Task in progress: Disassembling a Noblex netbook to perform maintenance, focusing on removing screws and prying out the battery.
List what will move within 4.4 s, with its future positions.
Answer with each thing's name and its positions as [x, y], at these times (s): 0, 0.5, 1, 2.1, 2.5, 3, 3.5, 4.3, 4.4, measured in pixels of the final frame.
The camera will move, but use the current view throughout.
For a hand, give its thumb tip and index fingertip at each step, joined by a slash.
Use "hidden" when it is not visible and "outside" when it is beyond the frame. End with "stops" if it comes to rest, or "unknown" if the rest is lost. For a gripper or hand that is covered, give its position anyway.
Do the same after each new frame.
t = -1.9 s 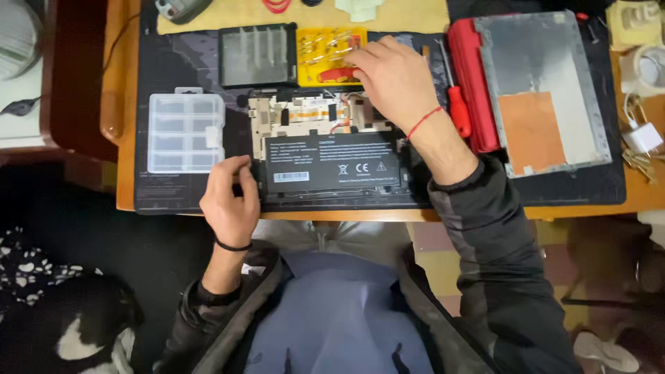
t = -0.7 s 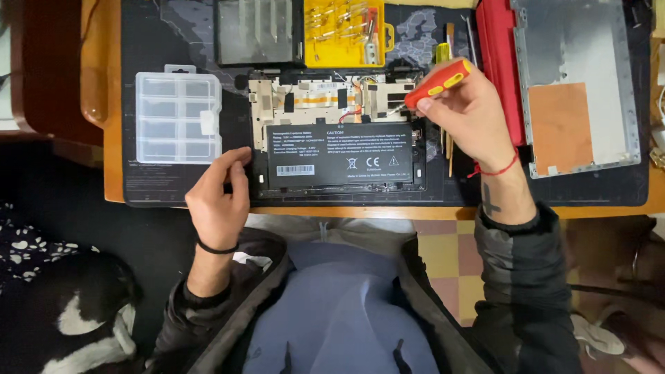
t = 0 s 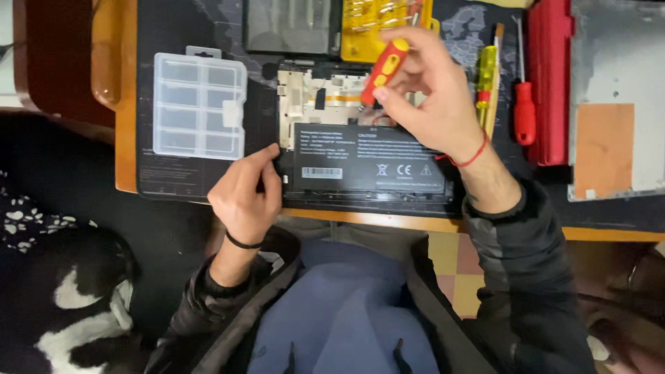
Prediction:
red and yellow screwdriver handle: [383, 72] [381, 77] [392, 63] [377, 92] [376, 94] [371, 100] [368, 102] [373, 94] [369, 95]
right hand: [379, 90]/[384, 47] [378, 90]/[383, 47] [380, 82]/[397, 33] [376, 109]/[379, 66] [375, 110]/[377, 70] [375, 109]/[365, 79] [363, 113]/[363, 84] [376, 93]/[364, 74] [377, 94]/[362, 74]

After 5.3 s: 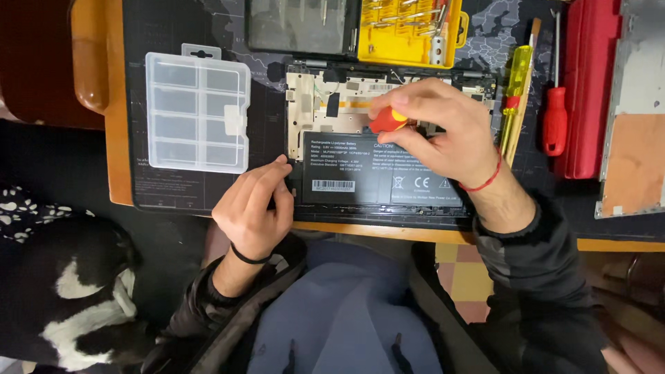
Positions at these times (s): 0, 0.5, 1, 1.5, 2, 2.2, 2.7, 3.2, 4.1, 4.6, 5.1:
red and yellow screwdriver handle: [388, 119] [387, 120] [384, 121] [382, 123] [420, 93] [441, 77] [432, 131] [416, 147] [411, 178] [409, 170] [404, 165]
small metal screwdriver bit: hidden hidden hidden hidden [377, 127] [382, 122] [380, 124] [375, 140] [382, 145] [374, 144] hidden
left hand: [273, 174]/[288, 168] [271, 175]/[287, 168] [271, 174]/[287, 168] [271, 174]/[288, 168] [272, 174]/[287, 167] [268, 174]/[285, 167] [303, 164]/[319, 155] [380, 159]/[385, 136] [382, 148]/[389, 137] [364, 139]/[373, 134] [361, 25]/[363, 30]
right hand: [378, 135]/[392, 98] [398, 121]/[378, 104] [383, 124]/[381, 106] [388, 120]/[375, 106] [396, 116]/[429, 67] [435, 82]/[463, 42] [437, 144]/[448, 125] [421, 148]/[419, 132] [415, 172]/[380, 166] [409, 172]/[387, 167] [409, 172]/[393, 168]

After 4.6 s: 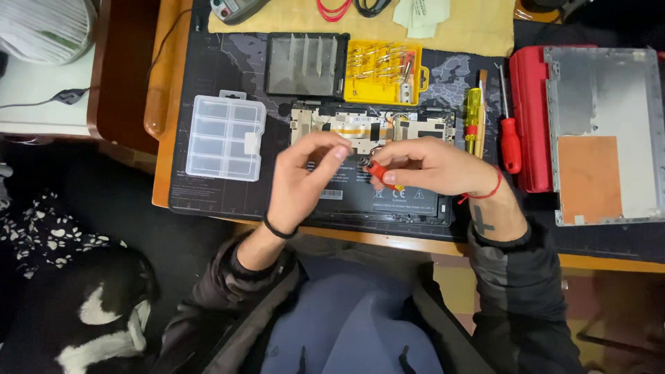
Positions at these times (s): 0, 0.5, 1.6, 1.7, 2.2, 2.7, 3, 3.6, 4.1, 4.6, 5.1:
red and yellow screwdriver handle: [383, 175] [380, 172] [379, 168] [379, 167] [385, 153] [388, 143] [386, 145] stops
left hand: [343, 145]/[348, 141] [341, 70]/[343, 74] [302, 66]/[302, 74] [302, 72]/[302, 81] [326, 78]/[327, 84] [336, 80]/[340, 76] [344, 89]/[341, 79] [342, 92]/[338, 77] [341, 94]/[338, 80] [342, 94]/[335, 83] [341, 93]/[339, 76]
right hand: [382, 176]/[367, 173] [383, 177]/[372, 175] [384, 176]/[371, 173] [384, 176]/[371, 172] [385, 165]/[373, 151] [388, 154]/[380, 139] stops

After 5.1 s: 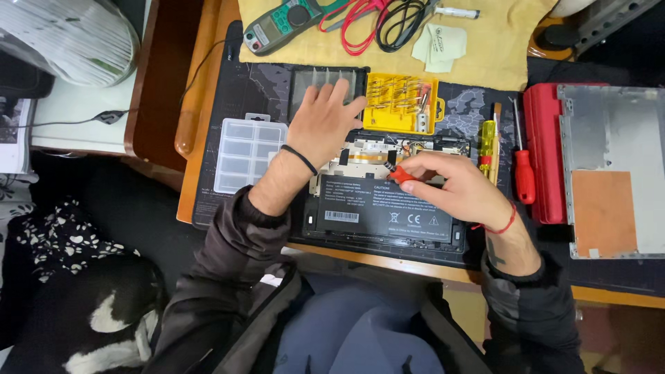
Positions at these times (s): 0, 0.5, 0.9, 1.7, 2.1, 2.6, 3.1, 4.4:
red and yellow screwdriver handle: [402, 176] [401, 176] [402, 175] [407, 169] [410, 165] [411, 163] [410, 161] [426, 157]
small metal screwdriver bit: hidden hidden hidden [385, 135] [393, 146] stops
left hand: [360, 121]/[359, 105] [360, 122]/[358, 110] [369, 121]/[362, 118] [378, 133]/[389, 109] [386, 149]/[398, 126] [396, 156]/[406, 145] [398, 150]/[403, 134] [397, 159]/[399, 137]
right hand: [405, 184]/[396, 170] [405, 184]/[395, 171] [404, 183]/[395, 171] [409, 179]/[402, 163] [411, 172]/[405, 159] [411, 168]/[406, 159] [410, 167]/[407, 156] [414, 159]/[412, 149]

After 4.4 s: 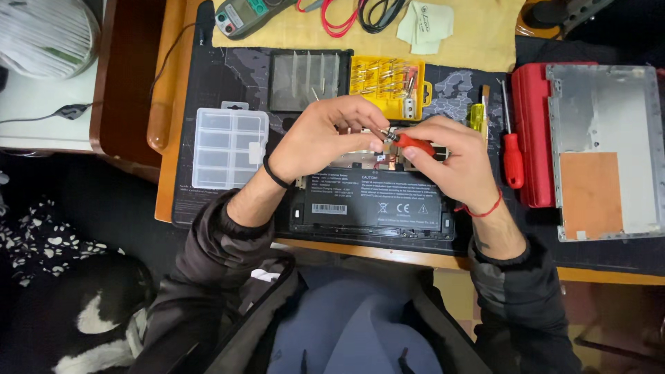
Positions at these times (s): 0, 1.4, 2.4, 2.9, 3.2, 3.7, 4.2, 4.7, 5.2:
red and yellow screwdriver handle: [415, 144] [431, 136] [414, 131] [384, 127] [386, 129] [385, 132] [380, 139] [366, 147] [362, 149]
small metal screwdriver bit: [381, 131] [385, 129] [366, 150] [359, 155] [359, 159] [357, 157] hidden hidden hidden
left hand: [384, 147]/[386, 124] [375, 125]/[390, 126] [291, 167]/[304, 157] [288, 187]/[299, 177] [284, 184]/[295, 175] [282, 184]/[292, 178] [283, 182]/[292, 178] stops
right hand: [401, 146]/[400, 137] [411, 142]/[417, 121] [401, 142]/[415, 115] [373, 137]/[388, 106] [374, 138]/[389, 106] [372, 146]/[387, 110] [372, 152]/[378, 118] [365, 162]/[356, 128] [363, 148]/[352, 131]

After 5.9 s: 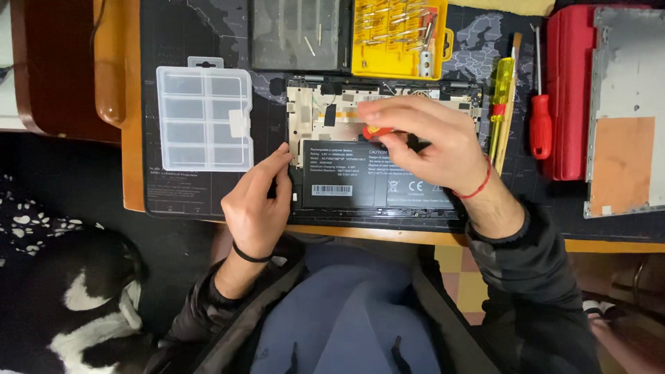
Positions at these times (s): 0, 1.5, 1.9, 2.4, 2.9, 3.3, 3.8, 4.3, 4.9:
right hand: [373, 129]/[362, 120] [378, 128]/[375, 117] [376, 129]/[374, 117] [384, 129]/[378, 122] [384, 124]/[375, 107] [388, 122]/[376, 118] [380, 135]/[396, 128] [376, 130]/[382, 113] [386, 123]/[380, 112]

